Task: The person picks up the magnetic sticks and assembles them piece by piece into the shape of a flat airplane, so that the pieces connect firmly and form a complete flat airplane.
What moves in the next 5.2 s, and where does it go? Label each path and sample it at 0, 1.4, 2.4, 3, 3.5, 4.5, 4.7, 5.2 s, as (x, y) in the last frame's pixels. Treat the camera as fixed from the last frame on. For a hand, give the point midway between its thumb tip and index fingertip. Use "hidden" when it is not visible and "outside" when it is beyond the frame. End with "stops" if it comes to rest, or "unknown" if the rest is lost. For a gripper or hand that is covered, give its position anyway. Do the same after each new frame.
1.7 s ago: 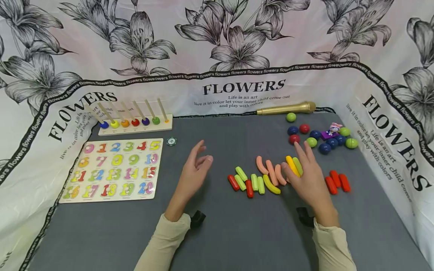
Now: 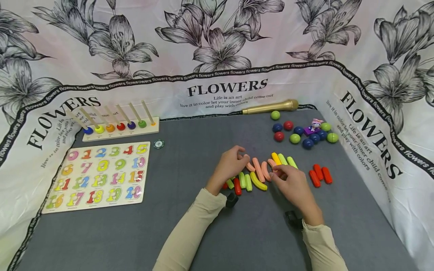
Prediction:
pink curved magnetic stick: (250, 166) (234, 157) (200, 165) (204, 165) (201, 167) (168, 178) (171, 174) (172, 174)
pink curved magnetic stick: (273, 165) (268, 159) (226, 155) (219, 161) (216, 162) (163, 158) (164, 155) (168, 156)
left hand: (251, 153) (239, 146) (208, 158) (214, 162) (211, 164) (167, 169) (167, 169) (170, 166)
right hand: (275, 172) (272, 159) (232, 159) (224, 164) (220, 165) (172, 153) (172, 152) (186, 151)

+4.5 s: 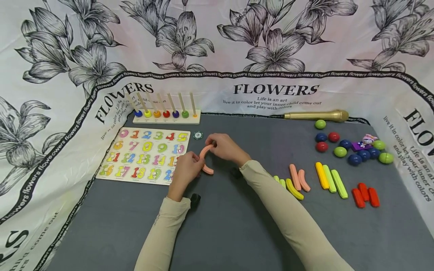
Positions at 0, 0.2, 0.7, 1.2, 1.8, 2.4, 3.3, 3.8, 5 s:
short red magnetic stick: (273, 191) (273, 191) (273, 191) (273, 191) (273, 191) (272, 185) (265, 171) (236, 151) (224, 147)
left hand: (206, 161) (206, 161) (209, 159) (209, 158) (238, 159) (209, 147) (213, 149) stops
right hand: (212, 147) (211, 146) (225, 147) (271, 155) (274, 181) (275, 191) (270, 176) (241, 155) (228, 147)

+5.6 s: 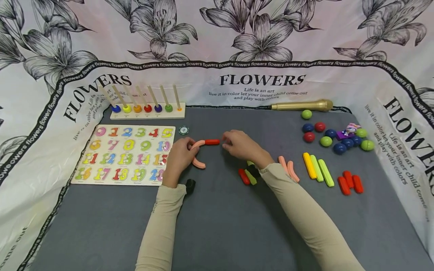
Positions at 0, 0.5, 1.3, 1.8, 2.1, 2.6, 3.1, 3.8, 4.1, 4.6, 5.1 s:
short red magnetic stick: (244, 176) (244, 177) (224, 168) (212, 165) stops
red magnetic ball: (309, 137) (309, 137) (309, 137) (309, 137) (309, 137) (309, 137) (309, 137) (307, 137) (307, 138) (296, 140) (262, 138)
left hand: (201, 146) (199, 148) (198, 152) (198, 151) (197, 152) (197, 152) (196, 152) (195, 151) (200, 144) (216, 144) (216, 143)
right hand: (226, 145) (245, 174) (228, 171) (215, 167) (213, 167) (218, 167) (238, 157) (297, 137) (306, 137) (295, 139) (261, 139)

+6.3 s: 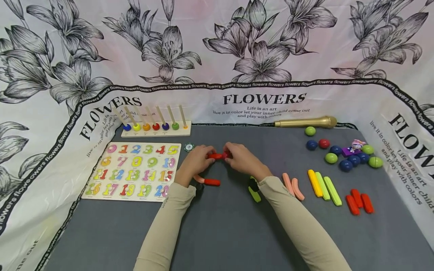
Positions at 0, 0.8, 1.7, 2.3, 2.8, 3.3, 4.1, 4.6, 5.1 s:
red magnetic ball: (324, 144) (324, 144) hidden hidden (316, 136) (289, 146) (249, 165) (226, 175) (224, 177)
left hand: (219, 157) (217, 156) (218, 180) stops
right hand: (227, 156) (249, 143) (317, 135) (321, 144) (316, 137) (288, 147) (250, 167) (227, 178) (225, 179)

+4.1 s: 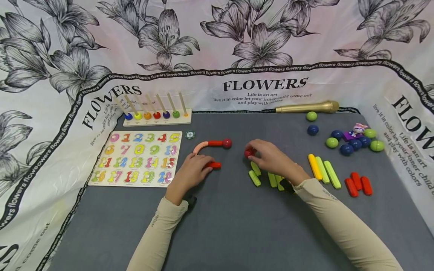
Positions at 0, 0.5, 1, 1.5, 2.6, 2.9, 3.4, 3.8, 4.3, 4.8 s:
red magnetic ball: (249, 153) (227, 163) (224, 165) stops
short red magnetic stick: (351, 187) (351, 187) (351, 187) (351, 187) hidden hidden (349, 179) (343, 173) (287, 150) (245, 139)
left hand: (217, 165) (217, 165) (217, 166) (217, 162) (206, 151) (205, 150) stops
right hand: (249, 155) (227, 165) (225, 167) (246, 159) (322, 168) (313, 168) (351, 180) (344, 176) (287, 147) (247, 136)

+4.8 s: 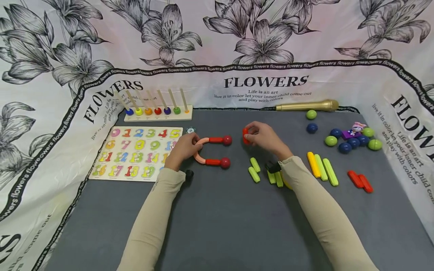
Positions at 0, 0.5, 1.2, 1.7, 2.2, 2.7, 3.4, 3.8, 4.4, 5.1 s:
short red magnetic stick: (245, 135) (232, 128) (229, 130) stops
short red magnetic stick: (355, 179) (355, 179) (355, 179) (355, 179) (355, 179) (355, 179) (356, 179) (356, 178) (353, 178) (277, 168)
left hand: (204, 144) (205, 144) (205, 144) (205, 144) (206, 143) (206, 143) (206, 143) (203, 142) (209, 153) (220, 163)
right hand: (248, 133) (236, 125) (233, 127) (233, 128) (248, 128) (279, 140) (344, 164) (362, 180) (358, 182) (277, 169)

